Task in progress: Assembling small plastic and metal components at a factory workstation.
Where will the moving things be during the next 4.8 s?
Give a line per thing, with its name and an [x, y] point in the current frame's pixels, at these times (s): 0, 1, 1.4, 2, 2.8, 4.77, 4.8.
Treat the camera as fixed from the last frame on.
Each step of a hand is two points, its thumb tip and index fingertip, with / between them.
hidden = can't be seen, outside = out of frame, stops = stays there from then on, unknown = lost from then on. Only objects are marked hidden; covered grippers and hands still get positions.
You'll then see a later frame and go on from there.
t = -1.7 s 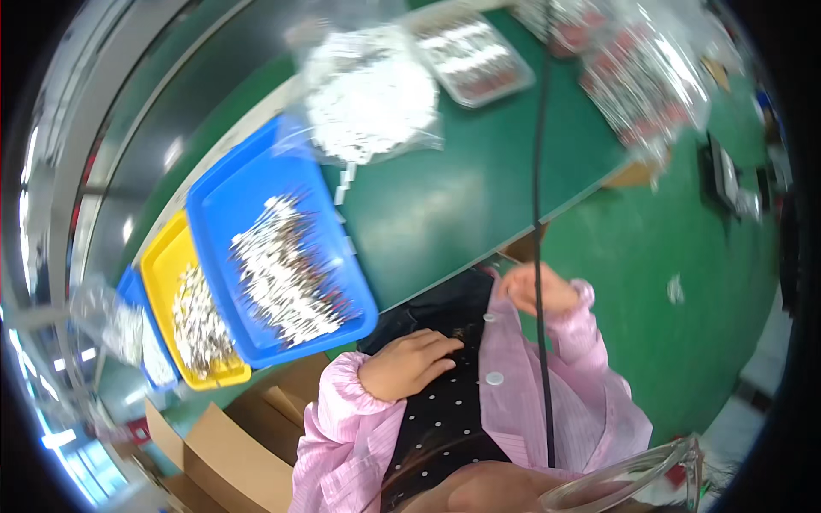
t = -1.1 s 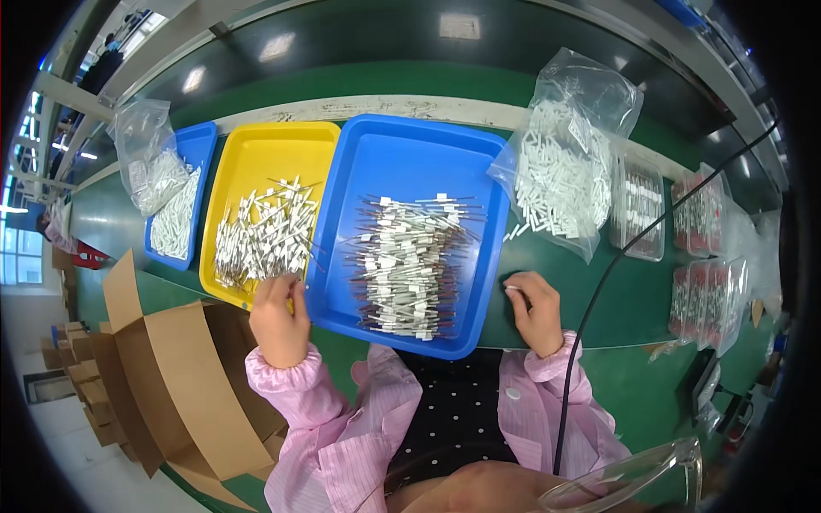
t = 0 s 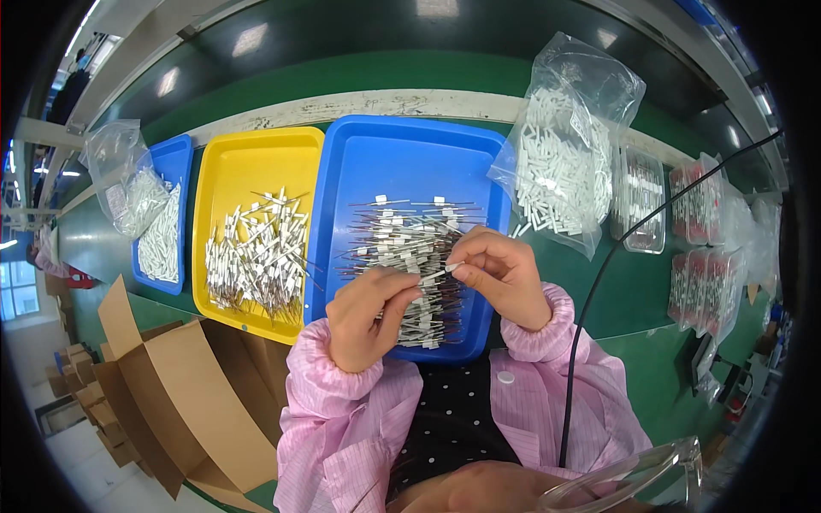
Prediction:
clear plastic bag of white sleeves: [564, 151] [564, 151] [564, 151] [570, 144] [579, 121] [598, 116] [597, 118]
white component with wire leads: [417, 281] [441, 321] [374, 287] hidden hidden hidden hidden
small white sleeve: [454, 267] [466, 308] hidden hidden hidden hidden hidden
left hand: [412, 289]/[415, 274] [417, 335]/[429, 314] [350, 294]/[361, 289] [469, 283]/[477, 265] [511, 256]/[507, 240] [551, 77]/[561, 79] [547, 78]/[558, 81]
right hand: [456, 272]/[450, 260] [456, 315]/[454, 309] [484, 276]/[491, 248] [590, 159]/[584, 148] [632, 84]/[625, 69] [656, 167]/[646, 147] [654, 168]/[644, 146]

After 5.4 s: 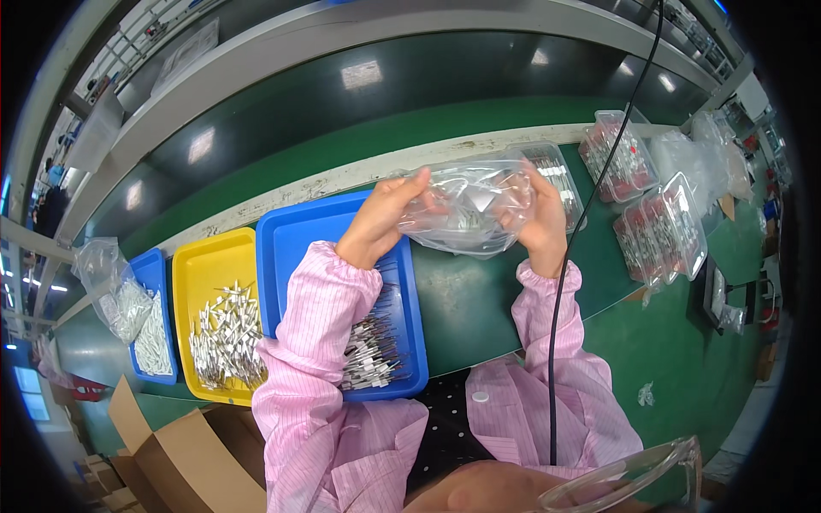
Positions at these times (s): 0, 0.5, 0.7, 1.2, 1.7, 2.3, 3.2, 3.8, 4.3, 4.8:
clear plastic bag of white sleeves: [467, 205] [466, 201] [467, 203] [468, 224] [480, 206] [465, 208] [433, 209] stops
white component with wire leads: hidden hidden hidden hidden hidden hidden hidden hidden [308, 272] [341, 294]
left hand: [422, 164]/[433, 204] [450, 201]/[434, 158] [443, 216]/[434, 197] [437, 206]/[448, 196] [429, 230]/[469, 211] [437, 234]/[443, 211] [280, 341]/[271, 309] [316, 283]/[319, 277] [304, 284]/[314, 260] [341, 306]/[339, 285]
right hand: [523, 163]/[510, 165] [514, 181]/[494, 175] [519, 181]/[489, 170] [509, 201]/[499, 190] [511, 190]/[524, 171] [476, 239]/[469, 209] [459, 221]/[447, 187] [466, 215]/[467, 207] [463, 248]/[455, 232] [424, 276]/[420, 268]

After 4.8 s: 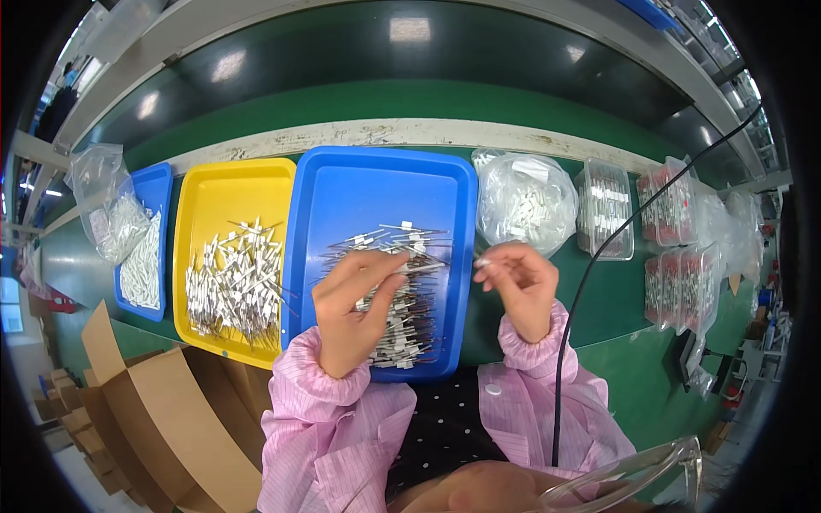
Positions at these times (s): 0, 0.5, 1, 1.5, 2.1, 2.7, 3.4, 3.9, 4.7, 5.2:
white component with wire leads: [400, 268] [407, 298] [422, 319] [406, 314] hidden hidden hidden hidden hidden hidden
small white sleeve: [482, 263] [465, 286] [446, 319] [420, 304] hidden hidden hidden hidden hidden hidden
white component with wire leads: hidden hidden hidden hidden hidden [403, 306] [406, 321] [434, 335] hidden hidden
small white sleeve: hidden hidden hidden hidden hidden [465, 277] [466, 321] [446, 326] hidden hidden
left hand: [395, 280]/[403, 258] [406, 308]/[378, 266] [420, 324]/[396, 285] [387, 339]/[379, 334] [350, 241]/[353, 235] [391, 313]/[386, 299] [389, 324]/[390, 317] [406, 346]/[422, 330] [357, 246]/[362, 229] [369, 237]/[377, 228]
right hand: [487, 266]/[486, 257] [462, 290]/[463, 278] [454, 316]/[454, 311] [447, 302]/[446, 294] [527, 220]/[524, 210] [472, 281]/[470, 267] [474, 324]/[472, 315] [449, 333]/[444, 322] [525, 213]/[520, 198] [524, 209]/[524, 208]

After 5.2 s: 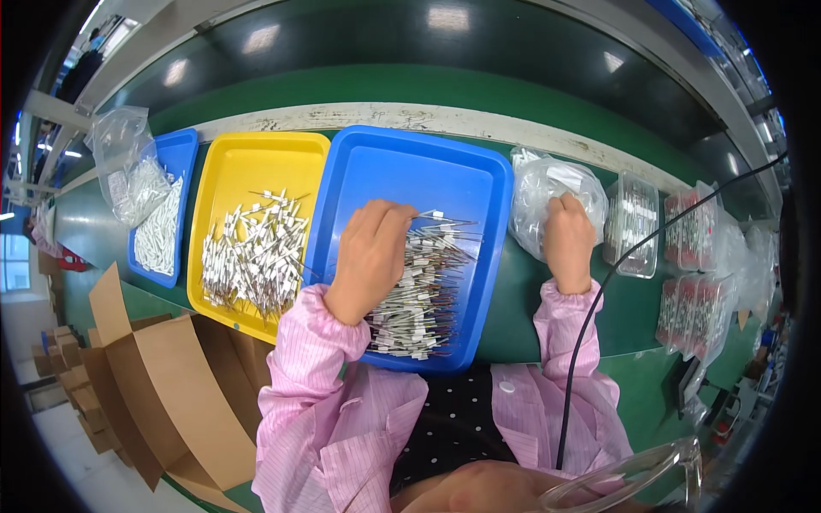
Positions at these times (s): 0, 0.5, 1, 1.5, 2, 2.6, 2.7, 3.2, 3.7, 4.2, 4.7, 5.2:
white component with wire leads: hidden [438, 273] [452, 293] [318, 216] hidden hidden hidden hidden hidden hidden hidden hidden
small white sleeve: hidden [492, 270] [474, 290] [333, 205] hidden hidden hidden hidden hidden hidden hidden hidden
white component with wire leads: hidden hidden hidden hidden hidden [437, 262] [432, 265] [433, 281] [451, 282] [458, 304] hidden hidden
small white sleeve: hidden hidden hidden hidden hidden [505, 242] [491, 259] [490, 278] [467, 293] [476, 299] hidden hidden
left hand: [402, 223]/[412, 214] [431, 281]/[414, 244] [443, 294]/[440, 286] [316, 233]/[311, 217] [440, 225]/[446, 219] [419, 249]/[415, 243] [416, 255]/[408, 247] [409, 264]/[402, 266] [436, 274]/[435, 264] [445, 304]/[457, 292] [321, 237]/[331, 213] [381, 230]/[380, 226]
right hand: [556, 214]/[556, 212] [497, 270]/[493, 263] [482, 290]/[482, 281] [550, 215]/[550, 217] [554, 216]/[553, 211] [517, 249]/[512, 238] [505, 257]/[493, 252] [503, 276]/[491, 273] [489, 303]/[485, 295] [470, 307]/[466, 303] [555, 223]/[557, 220] [556, 228]/[554, 225]

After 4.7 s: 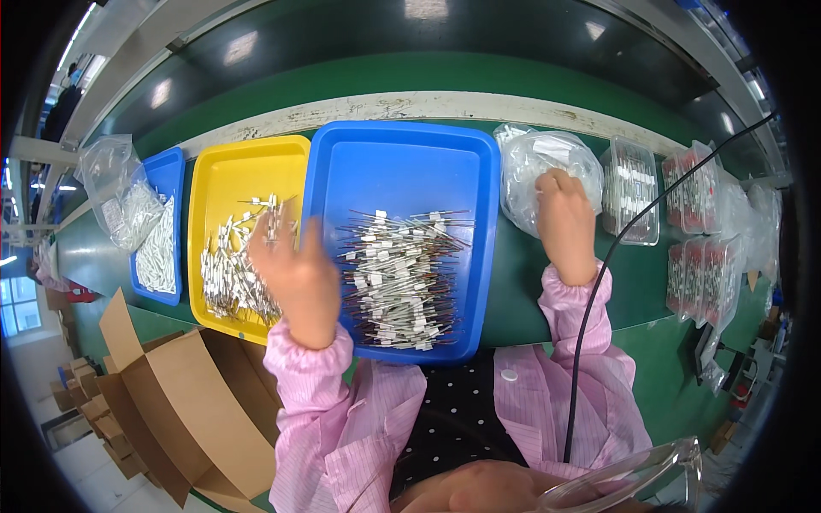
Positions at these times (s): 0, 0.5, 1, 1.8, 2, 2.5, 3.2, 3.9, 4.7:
white component with wire leads: hidden hidden [360, 218] [440, 288] [455, 300] [289, 235] hidden hidden hidden
small white sleeve: hidden hidden hidden [456, 289] [463, 294] [297, 221] hidden hidden hidden
white component with wire leads: hidden hidden hidden [349, 217] [349, 217] [349, 217] [398, 225] [441, 286] [454, 298]
small white sleeve: hidden hidden hidden hidden hidden hidden [529, 210] [478, 284] [470, 283]
left hand: [308, 240]/[314, 214] [370, 225]/[369, 221] [352, 228]/[358, 216] [429, 301]/[437, 281] [438, 304]/[445, 295] [281, 254]/[284, 245] [390, 230]/[394, 220] [436, 295]/[435, 274] [439, 320]/[445, 323]
right hand: [548, 197]/[549, 193] [550, 203]/[547, 199] [561, 194]/[552, 183] [471, 286]/[473, 274] [466, 297]/[462, 286] [547, 196]/[552, 197] [532, 213]/[528, 201] [485, 283]/[489, 275] [455, 299]/[452, 290]

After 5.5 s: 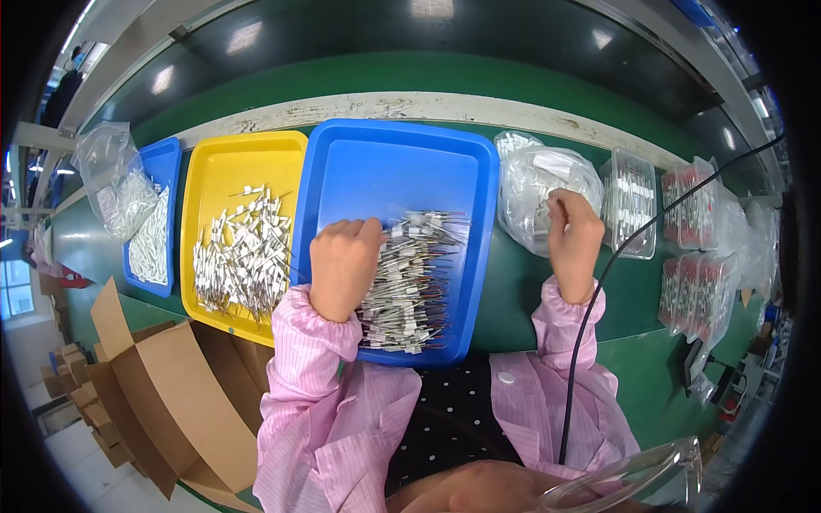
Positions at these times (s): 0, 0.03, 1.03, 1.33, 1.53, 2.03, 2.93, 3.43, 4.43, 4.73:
white component with wire leads: [394, 232] [396, 231] [422, 285] [425, 301] [442, 310] hidden hidden hidden hidden hidden
small white sleeve: [552, 196] [552, 197] [479, 274] [448, 307] [458, 302] hidden hidden hidden hidden hidden
white component with wire leads: [427, 162] [427, 162] [427, 162] [427, 162] [427, 162] [427, 162] [429, 266] [441, 282] hidden hidden
small white sleeve: hidden hidden hidden hidden hidden hidden [475, 266] [458, 296] hidden hidden
left hand: [377, 238]/[375, 238] [377, 238]/[375, 237] [406, 292]/[411, 281] [409, 299]/[417, 294] [414, 313]/[429, 305] [295, 236]/[303, 211] [410, 261]/[411, 249] [415, 285]/[415, 277] [391, 238]/[394, 228] [388, 238]/[394, 229]
right hand: [553, 204]/[551, 196] [556, 204]/[554, 192] [477, 281]/[477, 268] [462, 305]/[464, 296] [458, 305]/[458, 292] [548, 217]/[545, 208] [473, 269]/[470, 254] [469, 301]/[470, 290] [537, 209]/[536, 203] [542, 212]/[541, 209]

